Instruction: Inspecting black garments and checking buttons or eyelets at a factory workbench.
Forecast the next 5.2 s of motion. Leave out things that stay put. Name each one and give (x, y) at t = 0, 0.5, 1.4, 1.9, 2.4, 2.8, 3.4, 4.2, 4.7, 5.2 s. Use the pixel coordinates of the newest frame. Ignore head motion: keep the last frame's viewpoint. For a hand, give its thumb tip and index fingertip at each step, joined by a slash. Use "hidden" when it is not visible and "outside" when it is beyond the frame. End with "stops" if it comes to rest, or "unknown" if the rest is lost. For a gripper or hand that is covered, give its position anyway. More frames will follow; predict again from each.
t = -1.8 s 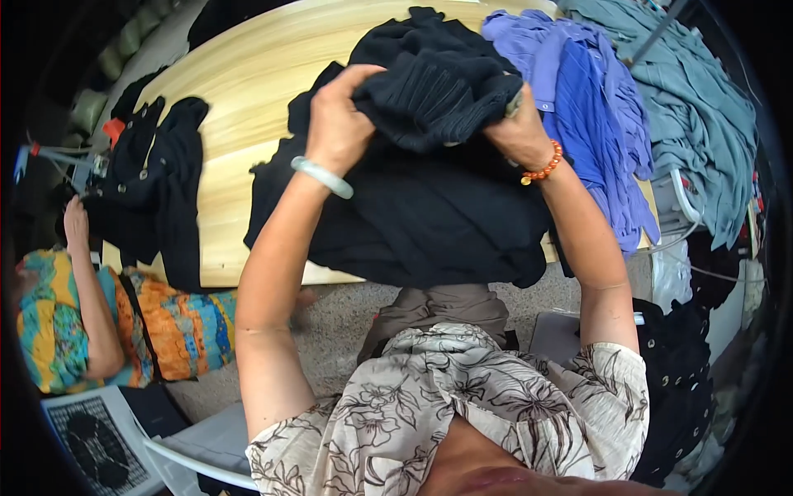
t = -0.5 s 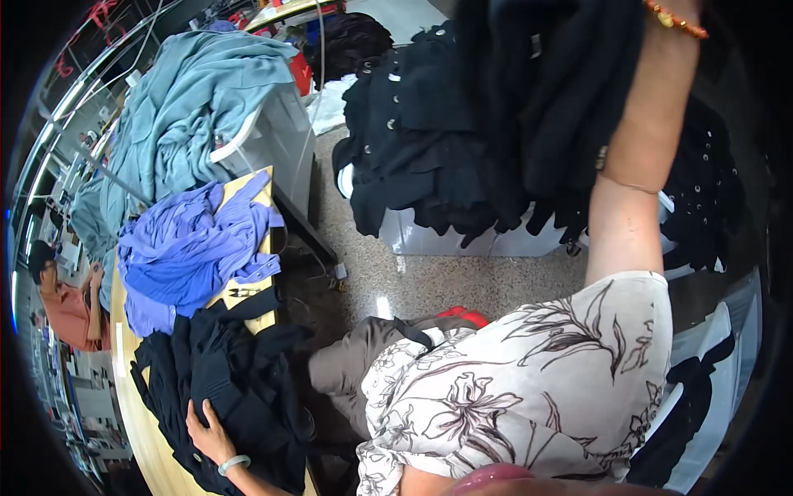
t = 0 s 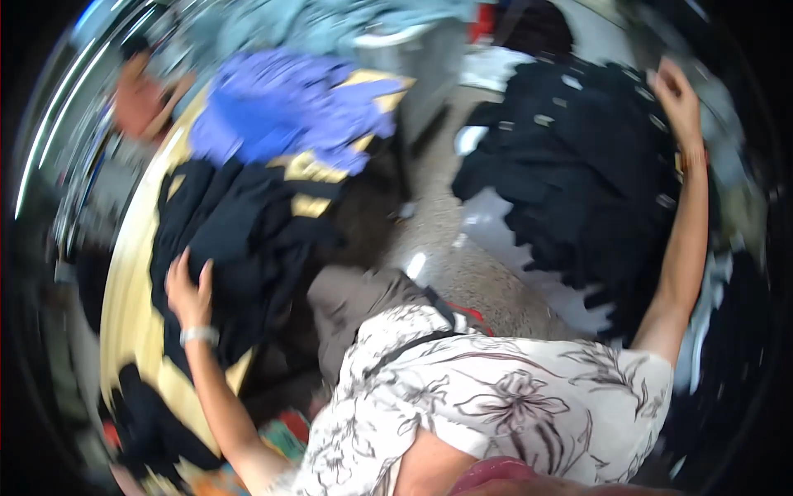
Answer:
black knit cardigan: (235, 260) (235, 260) (235, 260) (235, 260) (244, 282) (245, 291) (245, 304) (248, 295) (242, 294) (238, 260)
left hand: (206, 268)/(185, 253) (240, 347)/(215, 335) (232, 353)/(212, 343) (210, 324)/(199, 304) (207, 316)/(196, 300) (283, 317)/(265, 303) (234, 408)/(225, 400) (220, 376)/(202, 372) (204, 377)/(197, 374) (222, 340)/(202, 334)

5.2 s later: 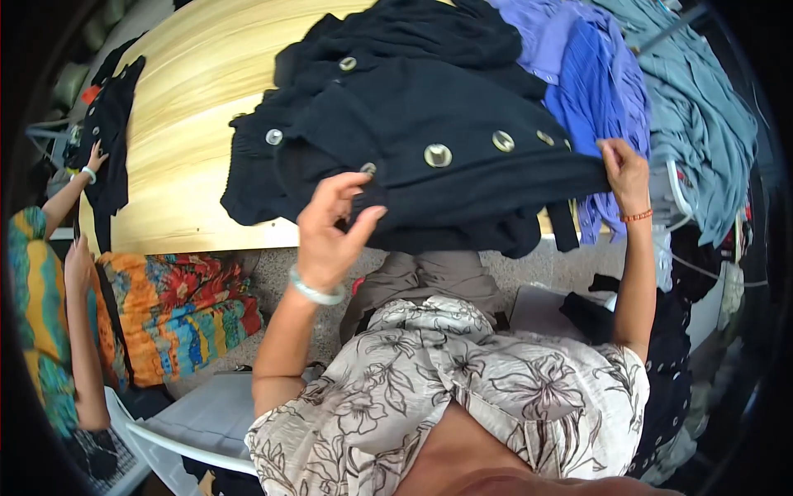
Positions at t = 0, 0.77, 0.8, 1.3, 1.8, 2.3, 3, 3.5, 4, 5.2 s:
black knit cardigan: (428, 143) (453, 173) (453, 173) (453, 167) (453, 176) (479, 174) (448, 164) (446, 158) stops
small metal thread snips: (577, 223) (577, 223) (577, 223) (577, 223) (577, 223) (577, 223) (568, 206) (462, 244) (436, 215) (433, 197)
left hand: (376, 210)/(364, 181) (369, 234)/(364, 219) (370, 231)/(365, 216) (424, 191)/(424, 177) (414, 202)/(412, 201) (393, 196)/(393, 195) (401, 199)/(402, 197) stops
right hand: (606, 142)/(609, 141) (398, 251)/(390, 221) (402, 249)/(395, 222) (431, 262)/(432, 250) (489, 262)/(490, 254) (572, 228)/(573, 222) (575, 206)/(576, 206) (465, 256)/(450, 262) (439, 224)/(431, 245) (440, 217)/(455, 224)

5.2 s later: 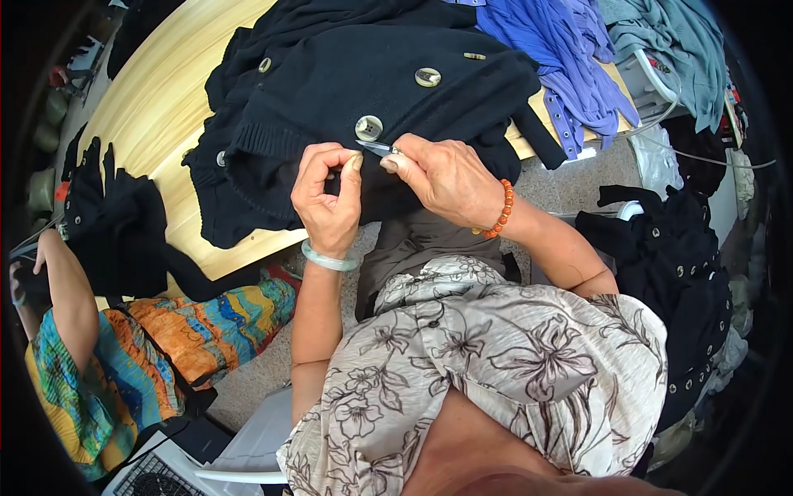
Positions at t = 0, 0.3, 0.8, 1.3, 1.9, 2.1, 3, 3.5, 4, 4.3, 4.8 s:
black knit cardigan: (378, 102) (392, 112) (375, 112) (372, 109) (358, 103) (365, 104) (381, 101) (385, 97) (384, 100) (376, 101) (384, 111)
small metal thread snips: (378, 149) (510, 111) (538, 111) (548, 99) (548, 107) stops
left hand: (357, 161)/(354, 158) (293, 190)/(291, 194) (323, 205)/(299, 182) (357, 218)/(332, 198) (340, 229)/(333, 213) (333, 233)/(326, 217) (322, 173)/(316, 169) (309, 181)/(308, 177) (315, 196)/(316, 177) (313, 182)/(314, 174) (310, 193)/(315, 188)
right hand: (392, 165)/(413, 165) (505, 131)/(501, 109) (547, 110)/(545, 103) (557, 106)/(555, 97) (392, 194)/(362, 163) (364, 227)/(334, 206) (353, 205)/(345, 190) (337, 199)/(325, 166) (343, 196)/(334, 167) (354, 181)/(333, 158) (374, 197)/(372, 182)

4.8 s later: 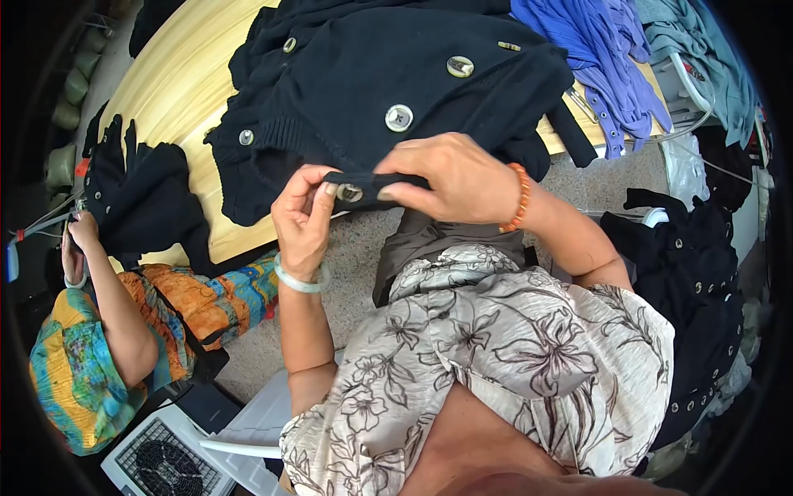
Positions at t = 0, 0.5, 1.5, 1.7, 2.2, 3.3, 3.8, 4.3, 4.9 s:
black knit cardigan: (409, 99) (365, 90) (369, 85) (383, 77) (384, 74) (424, 72) (430, 63) (380, 87) (393, 91)
left hand: (332, 181)/(336, 175) (412, 115)/(408, 100) (411, 142)/(410, 113) (399, 136)/(401, 120) (395, 136)/(399, 123) (438, 88)/(439, 68) (457, 97)/(454, 93) (460, 121)/(465, 101) (458, 126)/(467, 117)
right hand: (396, 190)/(394, 174) (446, 144)/(430, 133) (436, 136)/(421, 108) (441, 129)/(421, 111) (443, 124)/(423, 116) (475, 124)/(467, 110) (477, 126)/(475, 96) (490, 120)/(477, 96) (501, 133)/(487, 124)

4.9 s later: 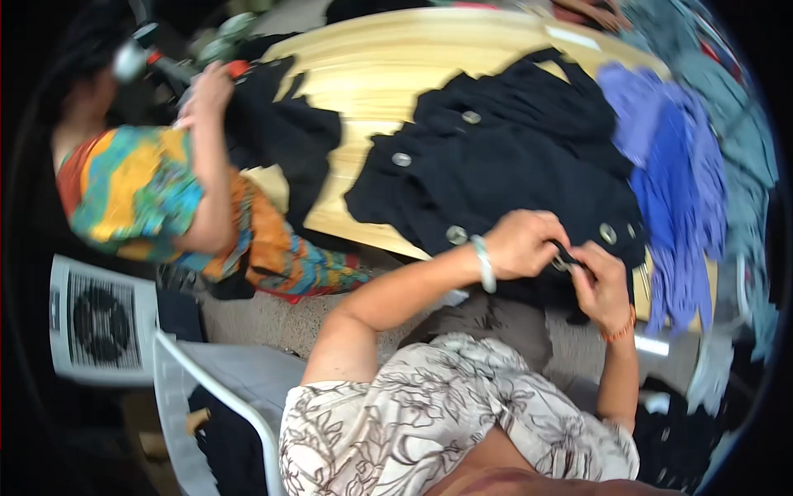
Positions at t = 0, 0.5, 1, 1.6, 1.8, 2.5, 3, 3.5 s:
black knit cardigan: (520, 198) (560, 218) (579, 218) (529, 209) (532, 196) (535, 204) (562, 213) (533, 204)
left hand: (549, 247)/(558, 244) (549, 250)/(565, 243) (577, 253)/(575, 248) (571, 275)/(576, 257) (565, 263)/(575, 253) (558, 260)/(566, 258) (584, 265)/(595, 259) (602, 272)/(602, 266)
right hand: (575, 267)/(569, 256) (573, 282)/(575, 269) (566, 285)/(577, 272) (576, 281)/(587, 258) (582, 279)/(587, 257) (587, 283)/(582, 270) (599, 301)/(601, 295) (601, 302)/(608, 294)

